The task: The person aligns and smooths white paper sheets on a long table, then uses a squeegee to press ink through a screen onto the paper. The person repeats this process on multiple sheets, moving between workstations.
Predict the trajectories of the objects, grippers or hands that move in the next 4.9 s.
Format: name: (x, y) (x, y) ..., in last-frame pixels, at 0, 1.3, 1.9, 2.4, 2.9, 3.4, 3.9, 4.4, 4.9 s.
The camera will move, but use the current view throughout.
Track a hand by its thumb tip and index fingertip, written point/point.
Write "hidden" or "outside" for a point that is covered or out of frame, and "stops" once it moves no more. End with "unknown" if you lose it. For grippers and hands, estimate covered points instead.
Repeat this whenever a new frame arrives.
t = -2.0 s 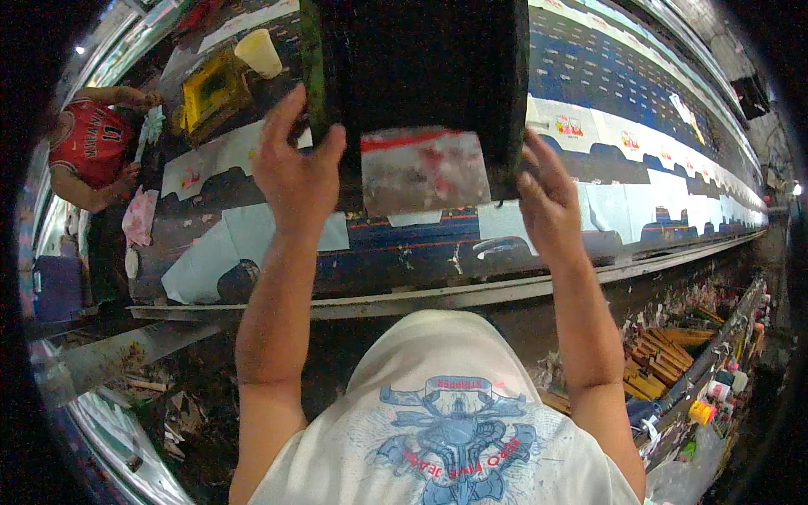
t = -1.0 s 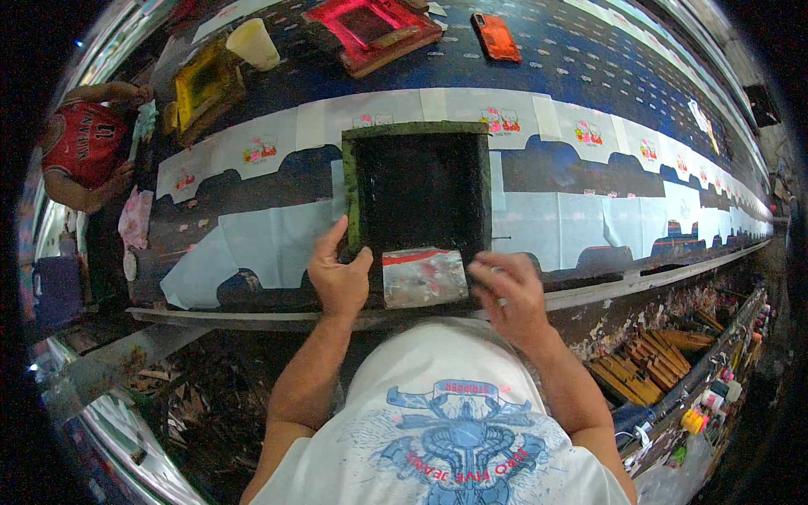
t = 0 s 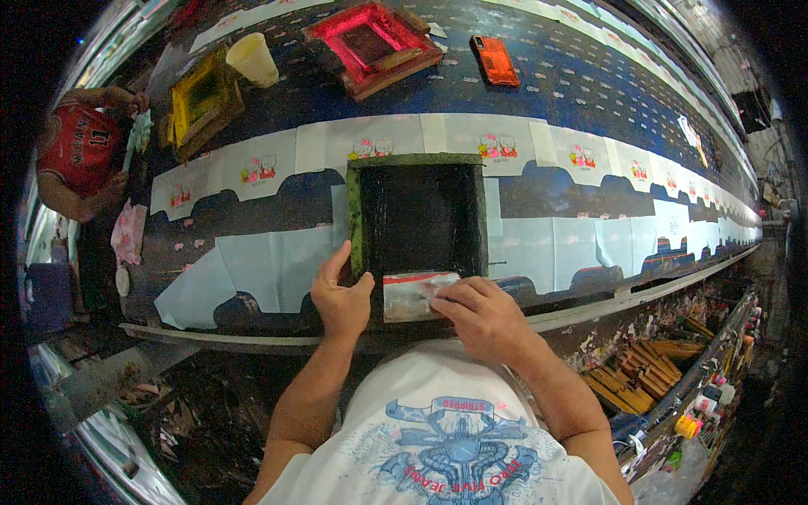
green-edged printing screen with black ink: (417, 234) (286, 234) (222, 296) (230, 317) (230, 317) (230, 317) (230, 317) (230, 317) (213, 297)
red-stained squeegee: (419, 295) (317, 308) (238, 329) (252, 359) (252, 359) (252, 359) (252, 359) (252, 359) (242, 333)
pale blue cut sheet: hidden (427, 219) (414, 209) (406, 319) (408, 220) (418, 216) (407, 215) (418, 218) (418, 218)
left hand: (364, 274)/(346, 244) (256, 298)/(227, 272) (207, 342)/(184, 331) (363, 280)/(382, 262) (326, 213)/(312, 187) (358, 215)/(353, 181) (486, 242)/(470, 190) (222, 306)/(215, 298) (200, 335)/(181, 326)
right hand: (455, 324)/(438, 303) (500, 271)/(499, 255) (485, 193)/(495, 191) (468, 343)/(465, 331) (482, 203)/(486, 201) (480, 200)/(492, 203) (490, 189)/(491, 197) (510, 183)/(509, 189) (439, 273)/(438, 271)

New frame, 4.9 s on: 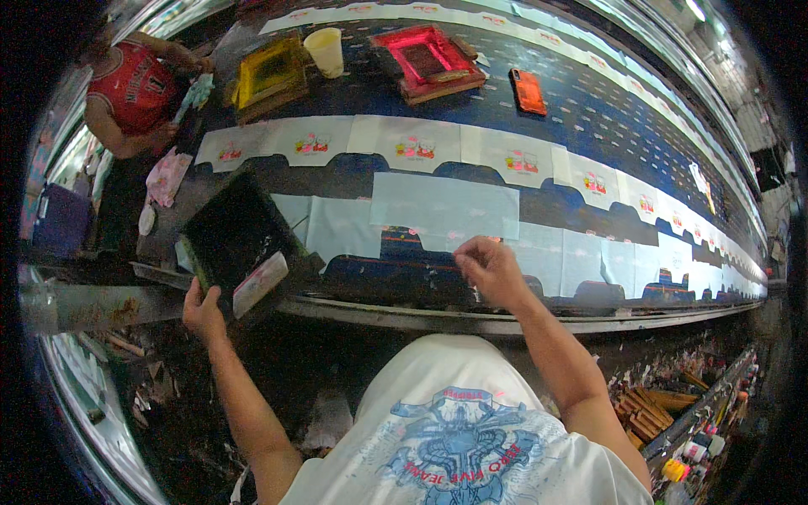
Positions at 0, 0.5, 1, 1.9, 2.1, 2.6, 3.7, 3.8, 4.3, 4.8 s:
green-edged printing screen with black ink: (240, 246) (438, 215) (447, 223) (446, 219) (448, 221) (447, 218) (268, 189) (239, 196) (224, 247) (245, 254)
red-stained squeegee: (260, 284) (442, 279) (452, 282) (451, 267) (448, 208) (439, 242) (268, 261) (239, 273) (232, 308) (253, 318)
left hand: (212, 287)/(195, 275) (377, 238)/(361, 213) (391, 245)/(377, 219) (391, 246)/(380, 220) (394, 246)/(382, 218) (394, 245)/(382, 219) (219, 252)/(198, 231) (200, 266)/(186, 251) (200, 306)/(180, 292) (221, 313)/(201, 296)
right hand: (458, 258)/(457, 258) (496, 304)/(497, 268) (485, 310)/(497, 272) (484, 279)/(464, 259) (481, 219)/(461, 202) (464, 265)/(443, 244) (502, 327)/(503, 313) (501, 327)/(503, 312) (480, 326)/(474, 313) (481, 340)/(472, 328)

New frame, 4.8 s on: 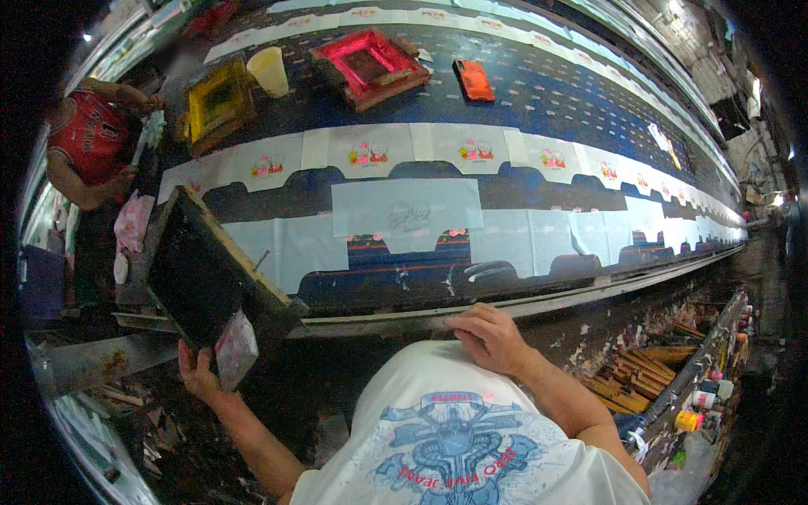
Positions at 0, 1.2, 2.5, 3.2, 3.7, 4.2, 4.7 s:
green-edged printing screen with black ink: (217, 288) (624, 287) (664, 243) (677, 205) (674, 198) (670, 241) (677, 253)
red-stained squeegee: (236, 350) (595, 331) (653, 277) (672, 237) (676, 232) (677, 271) (684, 276)
crumpled yellowish rag: hidden (670, 152) (670, 152) (670, 152) (670, 152) (663, 147) (653, 131)
left hand: (206, 350)/(185, 336) (598, 306)/(582, 285) (654, 249)/(649, 250) (669, 215)/(663, 215) (675, 220)/(669, 218) (693, 278)/(675, 280) (700, 284)/(683, 283)
right hand: (462, 332)/(450, 322) (623, 358)/(622, 333) (678, 345)/(672, 336) (704, 300)/(702, 294) (696, 235)/(694, 229) (662, 158)/(662, 155) (650, 141)/(648, 134)

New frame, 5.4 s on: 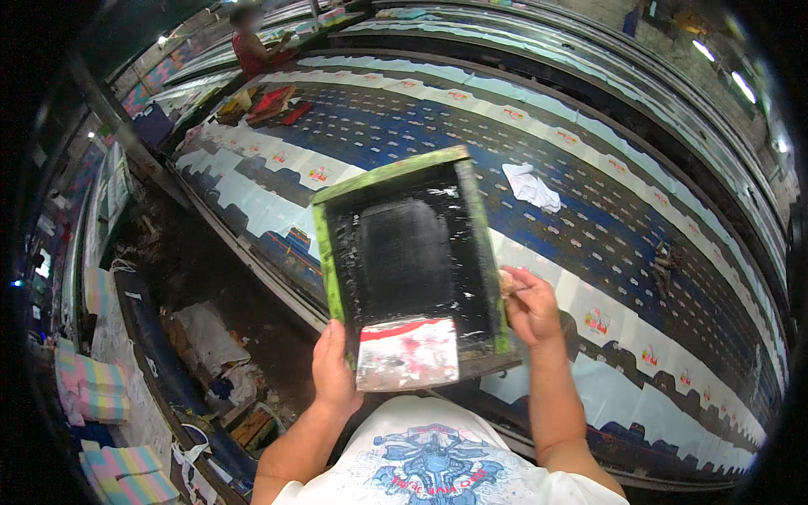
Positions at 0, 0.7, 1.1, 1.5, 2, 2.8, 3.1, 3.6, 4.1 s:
green-edged printing screen with black ink: (410, 268) (373, 348) (345, 354) (327, 353) (321, 364) (336, 378) (334, 367) (311, 326) (309, 326)
red-stained squeegee: (407, 353) (349, 419) (326, 423) (311, 421) (305, 428) (316, 438) (319, 428) (310, 389) (329, 386)
crumpled yellowish rag: (506, 283) hidden hidden hidden hidden hidden hidden (521, 304) (571, 214)
left hand: (331, 320)/(356, 311) (285, 366)/(313, 359) (262, 370)/(290, 363) (248, 370)/(274, 365) (245, 377)/(270, 375) (259, 389)/(282, 383) (262, 380)/(282, 378) (250, 364)/(269, 356) (265, 374)/(282, 370)
right hand: (518, 280)/(506, 268) (383, 340)/(365, 325) (354, 329)/(345, 311) (335, 336)/(330, 316) (349, 330)/(343, 308) (354, 349)/(343, 331) (366, 364)/(355, 352) (516, 310)/(520, 294) (474, 289)/(470, 272)

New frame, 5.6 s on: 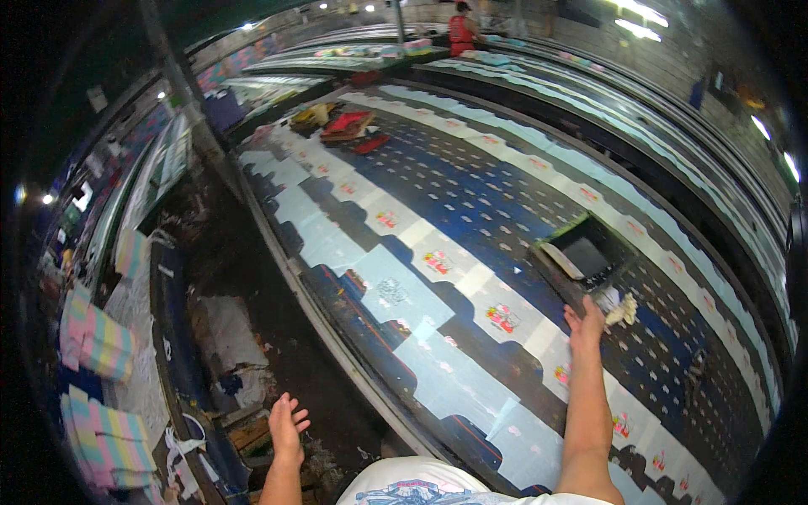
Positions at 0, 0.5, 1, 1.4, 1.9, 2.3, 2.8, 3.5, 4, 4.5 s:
left hand: (284, 398)/(285, 395) (279, 412)/(282, 409) (247, 385)/(255, 387) (233, 357)/(229, 352) (208, 313)/(204, 311) (204, 286)/(205, 285) (199, 248)/(201, 246) (218, 202)/(220, 200) (224, 193)/(226, 191) (236, 158)/(239, 153)
right hand: (586, 296)/(584, 295) (598, 290)/(595, 292) (587, 293)/(602, 291) (477, 243)/(487, 232) (355, 179)/(358, 172) (272, 189)/(270, 186) (241, 187)/(237, 184) (252, 178)/(252, 177) (254, 172)/(255, 169) (269, 160)/(273, 157)

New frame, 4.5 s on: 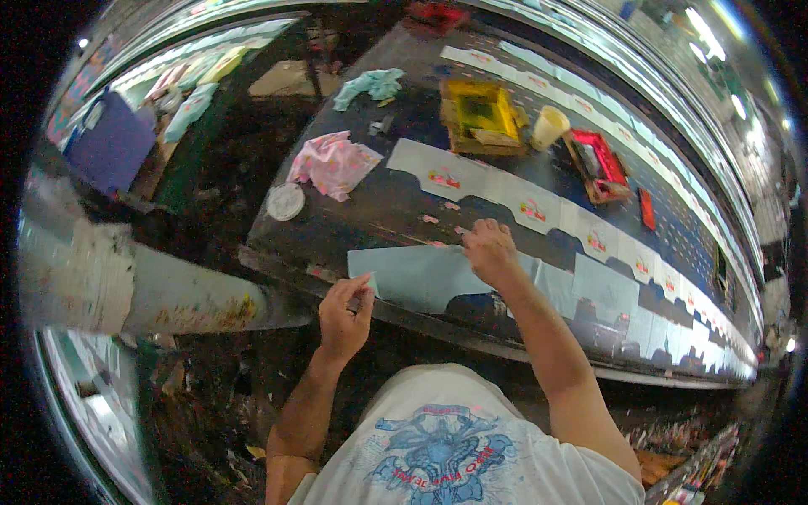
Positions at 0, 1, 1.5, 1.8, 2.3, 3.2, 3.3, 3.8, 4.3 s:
pale blue cut sheet: (419, 275) (499, 308) (444, 350) (425, 336) (421, 238) (428, 216) (437, 218) (425, 214) (426, 213)
pale blue cut sheet: (545, 284) (545, 284) (545, 284) (545, 284) (545, 284) (545, 284) (545, 284) (525, 282) (523, 297)
left hand: (368, 293)/(366, 276) (419, 274)/(421, 264) (352, 312)/(353, 302) (341, 301)/(341, 294) (355, 198)/(351, 194) (391, 206)/(398, 191) (414, 225)/(421, 205) (467, 274)/(481, 228) (489, 263)/(502, 241)
right hand: (466, 250)/(466, 238) (545, 338)/(549, 329) (509, 375)/(505, 370) (499, 366)/(492, 360) (485, 246)/(484, 241) (490, 226)/(492, 231) (489, 225)/(491, 229) (568, 311)/(571, 315) (523, 326)/(530, 321)

